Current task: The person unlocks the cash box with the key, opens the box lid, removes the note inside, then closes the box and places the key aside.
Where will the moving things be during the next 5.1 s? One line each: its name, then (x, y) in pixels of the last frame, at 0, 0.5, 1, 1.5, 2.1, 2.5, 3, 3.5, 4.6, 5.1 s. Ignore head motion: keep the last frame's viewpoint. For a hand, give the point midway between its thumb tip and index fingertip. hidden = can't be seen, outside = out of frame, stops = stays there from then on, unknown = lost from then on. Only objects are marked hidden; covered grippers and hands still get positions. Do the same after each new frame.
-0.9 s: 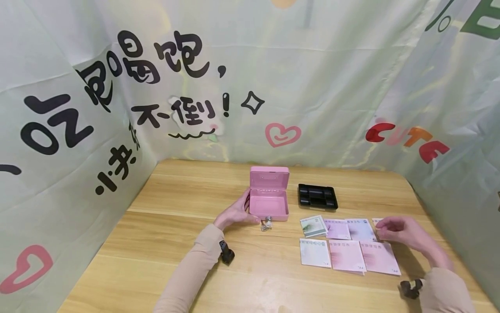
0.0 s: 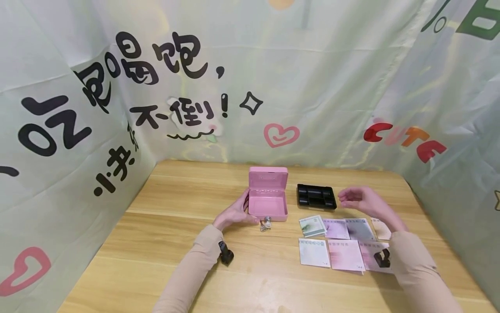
black plastic coin tray: (316, 197) (316, 197) (315, 197) (315, 197) (315, 197) (316, 196) (316, 196) (314, 200) (289, 202) (279, 202)
right hand: (345, 202) (325, 196) (317, 198) (317, 200) (317, 200) (317, 199) (318, 200) (316, 203) (291, 204) (280, 204)

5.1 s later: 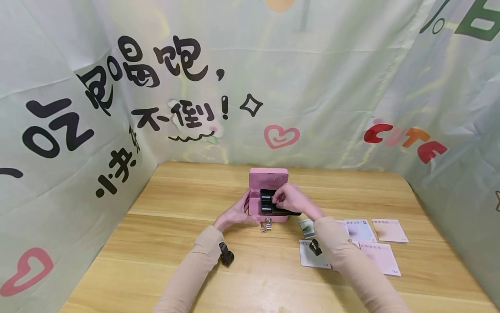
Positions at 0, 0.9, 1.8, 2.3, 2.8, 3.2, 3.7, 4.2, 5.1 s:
black plastic coin tray: (279, 203) (269, 202) stops
left hand: (259, 205) (259, 205) (259, 205) (259, 205) (260, 204) (257, 204) (260, 200) (258, 184) (255, 187)
right hand: (280, 205) (270, 204) (270, 206) (268, 207) (269, 196) (274, 189) (284, 181) (293, 175) (294, 184)

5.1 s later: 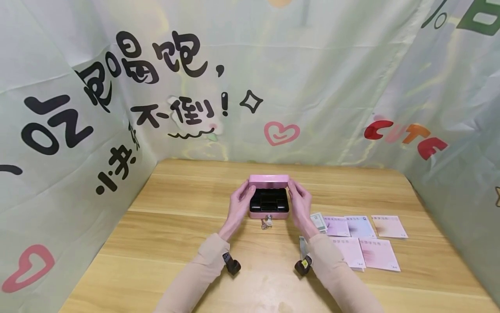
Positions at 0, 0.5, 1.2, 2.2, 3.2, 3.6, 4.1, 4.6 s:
pink metal cash box: (269, 198) (269, 200) (270, 201) (263, 203) (257, 199) stops
left hand: (255, 184) (255, 192) (256, 200) (252, 201) (250, 196) stops
right hand: (294, 181) (295, 189) (292, 199) (285, 203) (274, 216) (267, 221) stops

